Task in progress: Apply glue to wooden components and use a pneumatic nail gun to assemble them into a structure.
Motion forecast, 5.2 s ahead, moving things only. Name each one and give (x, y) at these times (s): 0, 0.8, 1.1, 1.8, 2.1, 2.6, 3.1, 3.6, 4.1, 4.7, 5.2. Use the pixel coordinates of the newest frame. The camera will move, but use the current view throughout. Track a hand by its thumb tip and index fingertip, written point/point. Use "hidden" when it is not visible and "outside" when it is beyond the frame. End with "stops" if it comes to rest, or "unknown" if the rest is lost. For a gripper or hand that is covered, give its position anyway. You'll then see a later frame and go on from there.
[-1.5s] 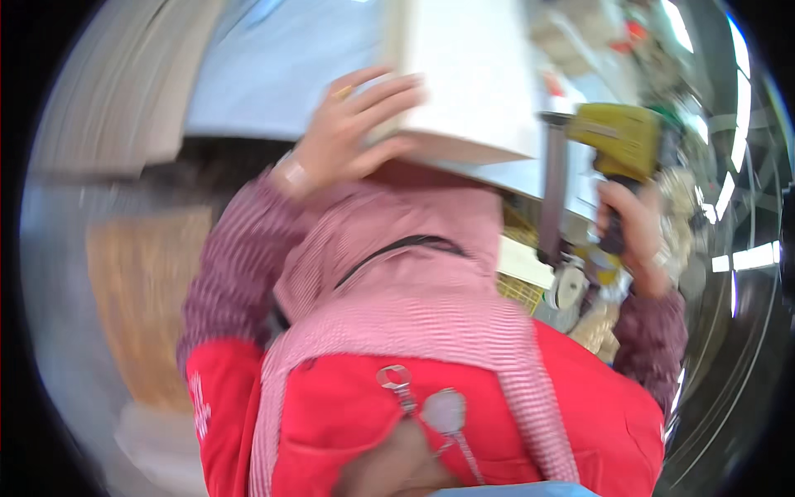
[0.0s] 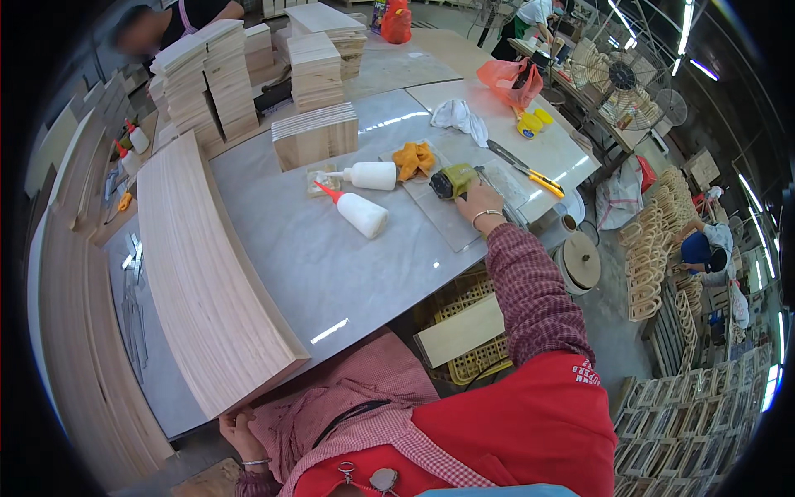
long wooden box frame: (214, 280) (182, 325) (182, 326) (185, 332) (186, 333) (180, 312) (210, 346) (289, 388) (272, 309) (236, 284) (230, 272)
left hand: (241, 418)/(237, 407) (194, 465)/(191, 456) (193, 467)/(196, 456) (238, 487)/(240, 473) (243, 490)/(243, 476) (229, 488)/(233, 473) (241, 490)/(219, 485) (205, 476)/(205, 465) (148, 284)/(155, 281) (127, 252)/(143, 243) (172, 255)/(204, 247)
right hand: (457, 198)/(471, 190) (253, 208)/(247, 193) (226, 199)/(222, 178) (225, 169)/(225, 163) (215, 178)/(211, 166) (205, 182)/(202, 174) (284, 222)/(278, 209) (464, 318)/(453, 291) (495, 345)/(489, 318) (426, 380)/(416, 353) (370, 386)/(356, 366)

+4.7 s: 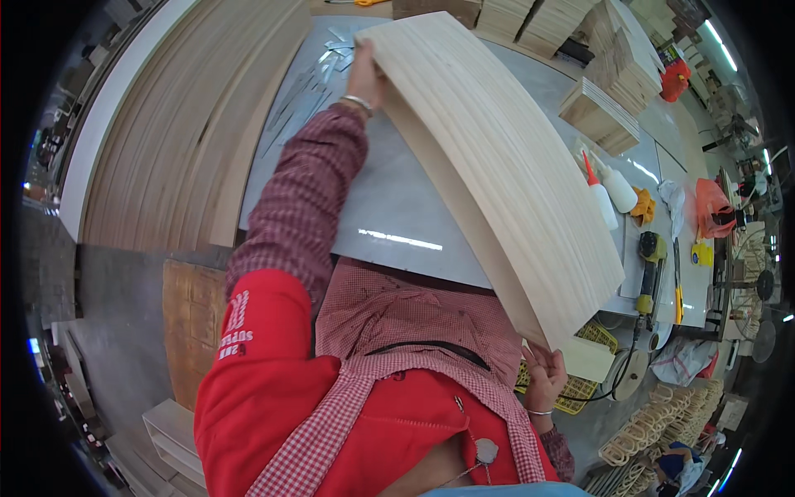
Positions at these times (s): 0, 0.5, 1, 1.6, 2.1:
long wooden box frame: (503, 174) (510, 162) (479, 204) (471, 217) (469, 218)
left hand: (369, 38)/(383, 46) (439, 86)/(463, 108) (386, 210)/(396, 192) (422, 256)/(419, 215) (420, 252)/(420, 222)
right hand: (533, 368)/(545, 343) (499, 340)/(506, 317) (414, 289)/(409, 266) (536, 258)/(548, 233) (527, 253)/(530, 237)

